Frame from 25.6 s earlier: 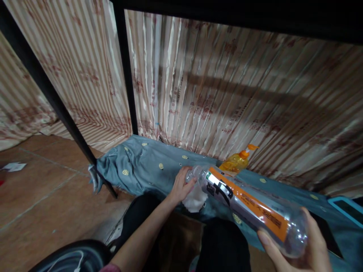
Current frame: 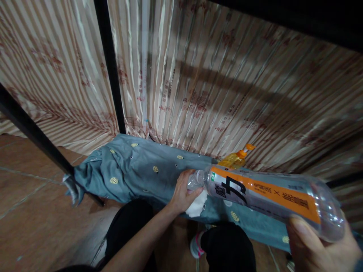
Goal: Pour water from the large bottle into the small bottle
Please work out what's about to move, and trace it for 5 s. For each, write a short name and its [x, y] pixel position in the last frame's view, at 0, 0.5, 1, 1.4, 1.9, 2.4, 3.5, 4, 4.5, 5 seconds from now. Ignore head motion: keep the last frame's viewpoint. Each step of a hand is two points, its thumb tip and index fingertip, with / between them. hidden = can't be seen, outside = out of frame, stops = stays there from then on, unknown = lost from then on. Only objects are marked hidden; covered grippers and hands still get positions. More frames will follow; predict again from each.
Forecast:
large clear bottle with orange and silver label: [267, 196] [266, 193] [265, 190] [267, 190] [268, 190] [268, 191] hidden hidden [268, 190] [268, 182]
left hand: [203, 188]/[198, 173] [201, 184]/[197, 171] [199, 182]/[195, 171] [199, 183]/[195, 171] [200, 185]/[197, 168] [200, 183]/[198, 169] [199, 181]/[199, 170] [199, 182]/[199, 170] [200, 183]/[199, 170] [202, 185]/[193, 164]

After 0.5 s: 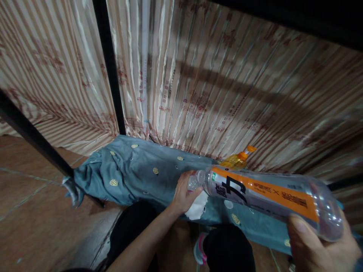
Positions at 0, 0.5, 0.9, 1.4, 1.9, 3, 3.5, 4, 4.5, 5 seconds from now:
large clear bottle with orange and silver label: [268, 197] [267, 194] [269, 194] [269, 194] [270, 195] hidden hidden [270, 194] [269, 186] [262, 175]
left hand: [202, 187]/[197, 173] [199, 185]/[196, 173] [199, 186]/[196, 173] [200, 187]/[197, 170] [200, 186]/[199, 171] [200, 184]/[200, 172] [200, 184]/[200, 173] [201, 186]/[200, 173] [202, 188]/[193, 166] [204, 192]/[190, 164]

